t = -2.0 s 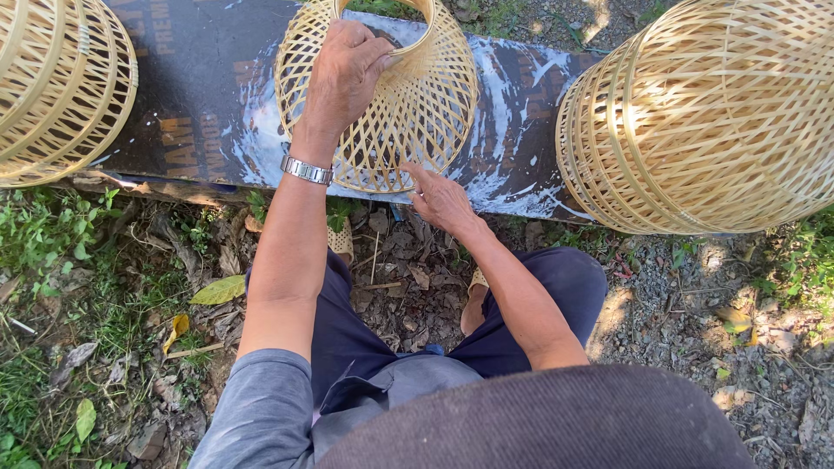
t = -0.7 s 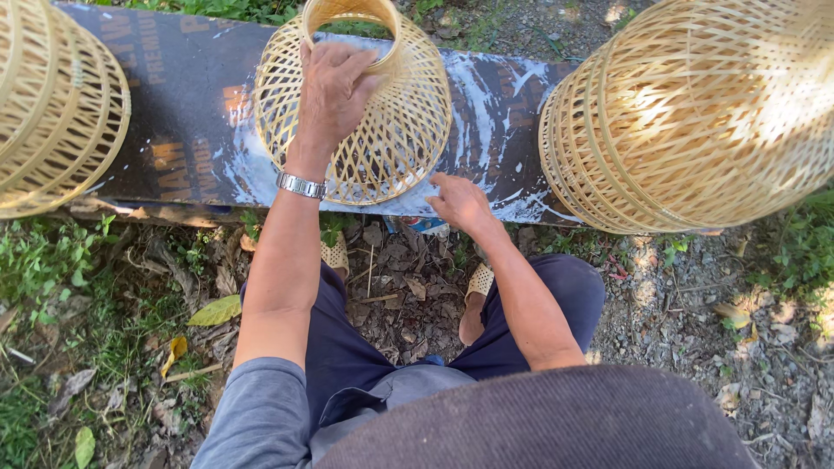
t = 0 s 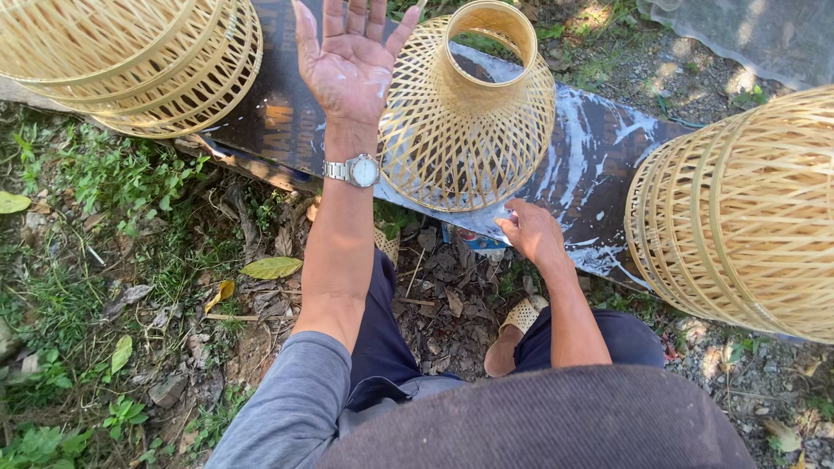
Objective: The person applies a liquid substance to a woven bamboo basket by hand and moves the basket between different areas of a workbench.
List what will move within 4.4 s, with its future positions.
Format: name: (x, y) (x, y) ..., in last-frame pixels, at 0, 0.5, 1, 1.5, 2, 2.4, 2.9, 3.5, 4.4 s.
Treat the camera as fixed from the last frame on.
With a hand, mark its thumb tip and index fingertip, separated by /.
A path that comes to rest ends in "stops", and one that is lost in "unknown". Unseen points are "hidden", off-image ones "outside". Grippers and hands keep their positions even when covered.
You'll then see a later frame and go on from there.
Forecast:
woven bamboo basket: (467, 111) (467, 111) (468, 116) (478, 115) (478, 104) (502, 111) (503, 118) (494, 121) (493, 126)
left hand: (294, 14)/outside (319, 7)/outside (492, 95)/(493, 92) (494, 97)/(500, 89) (467, 70)/(461, 66) (454, 67)/(447, 53) (470, 46)/(469, 25) (482, 50)/(482, 30) (480, 73)/(475, 55)
right hand: (498, 223)/(509, 205) (500, 227)/(511, 212) (507, 221)/(516, 203) (511, 222)/(518, 209) (533, 203)/(547, 188) (576, 182)/(573, 160) (514, 213)/(542, 190) (484, 222)/(506, 196) (592, 184)/(576, 172)

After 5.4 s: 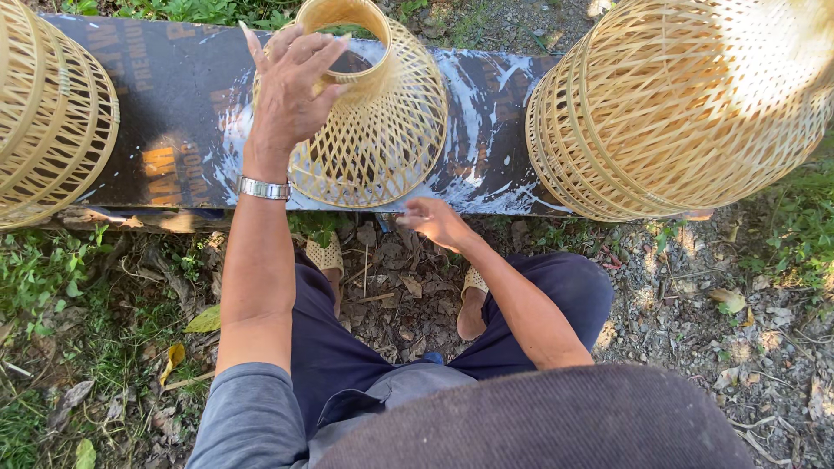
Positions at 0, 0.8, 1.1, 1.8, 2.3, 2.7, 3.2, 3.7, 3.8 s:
woven bamboo basket: (354, 109) (333, 108) (329, 108) (330, 110) (344, 108) (338, 104) stops
left hand: (338, 91)/(342, 47) (367, 74)/(356, 72) (365, 75)/(357, 73) (364, 76)/(356, 75) (350, 90)/(348, 54) (349, 82)/(339, 56) (323, 104)/(259, 40) (311, 45)/(256, 14) (308, 44)/(261, 18)
right hand: (402, 223)/(407, 206) (366, 212)/(357, 181) (362, 211)/(352, 180) (352, 219)/(343, 186) (407, 243)/(400, 215) (434, 230)/(434, 196) (453, 228)/(456, 196) (440, 235)/(443, 204) (441, 234)/(442, 203)

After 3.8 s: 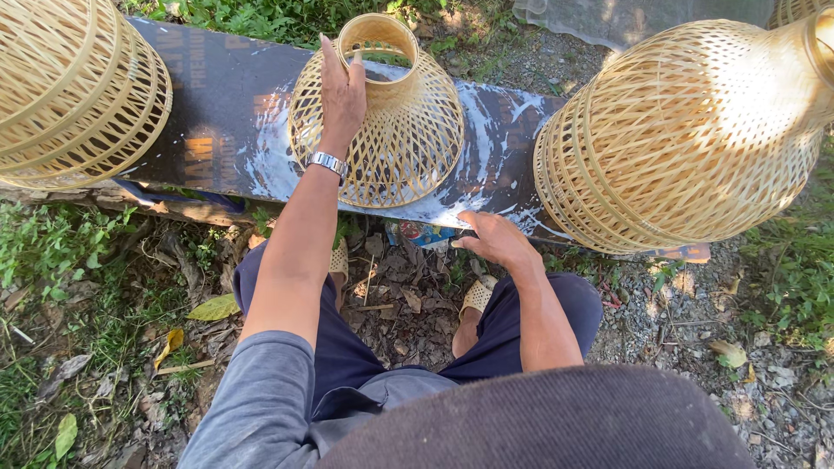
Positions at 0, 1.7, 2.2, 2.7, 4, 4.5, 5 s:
woven bamboo basket: (377, 117) hidden outside (101, 63) stops
woven bamboo basket: (704, 130) (704, 130) (704, 130) (704, 130) hidden hidden (474, 70)
right hand: (458, 245)/(462, 216) (465, 261)/(473, 241) (466, 259)/(475, 241) (468, 248)/(469, 224) unknown

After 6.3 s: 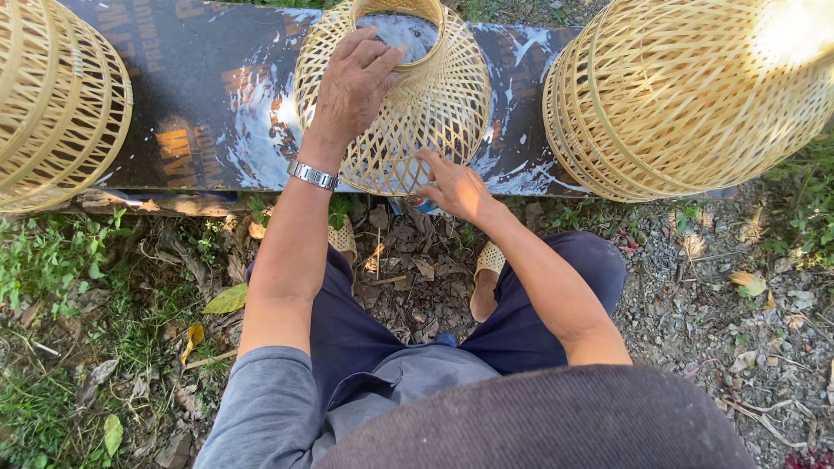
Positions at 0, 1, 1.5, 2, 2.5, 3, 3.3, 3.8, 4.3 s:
woven bamboo basket: (394, 98) (391, 94) (391, 92) (382, 96) (381, 93) (375, 87) stops
left hand: (395, 78)/(399, 50) (393, 75)/(398, 53) (391, 74)/(400, 50) (401, 76)/(392, 72) (397, 76)/(385, 75) (377, 58)/(389, 53) (381, 63)/(384, 49) (380, 65)/(381, 51) (377, 64)/(379, 53)
right hand: (424, 190)/(419, 155) (401, 193)/(395, 160) (404, 195)/(395, 161) (452, 166)/(449, 142) (448, 177)/(436, 157) (436, 180)/(432, 147) (415, 187)/(404, 154) (406, 182)/(396, 154) (404, 184)/(395, 157)

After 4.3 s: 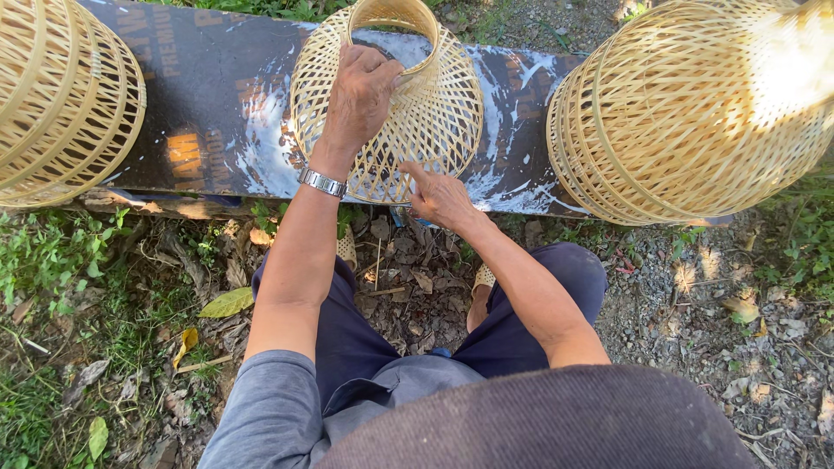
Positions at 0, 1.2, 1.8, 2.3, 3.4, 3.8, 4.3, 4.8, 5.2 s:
right hand: (413, 196)/(405, 169) (434, 186)/(432, 166) (429, 196)/(425, 172) (451, 190)/(455, 171) (421, 195)/(417, 167) (425, 194)/(420, 169) (419, 220)/(409, 190) (420, 198)/(415, 168) (417, 192)/(414, 167)

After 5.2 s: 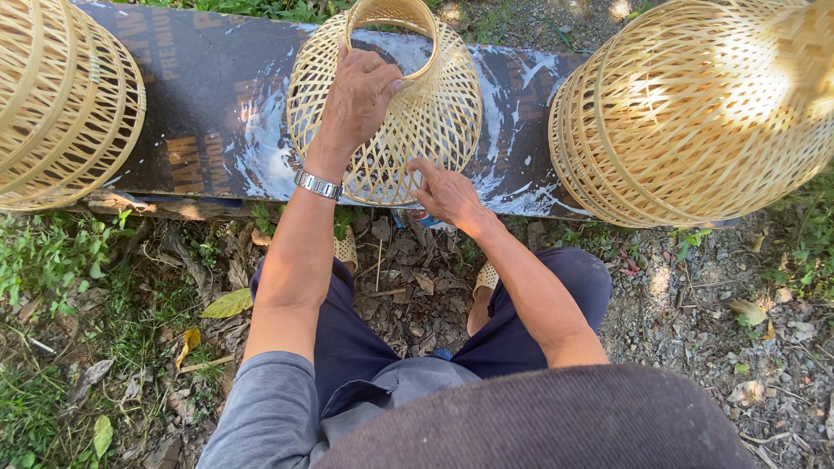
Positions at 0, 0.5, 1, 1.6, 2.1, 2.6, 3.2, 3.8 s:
left hand: (401, 85)/(397, 80) (385, 89)/(387, 70) (396, 91)/(397, 69) (398, 89)/(398, 81) (381, 82)/(395, 74) (399, 85)/(398, 75) stops
right hand: (417, 193)/(414, 168) (410, 226)/(399, 191) (444, 190)/(446, 170) (437, 189)/(430, 165) (446, 188)/(444, 166) (432, 192)/(427, 163) stops

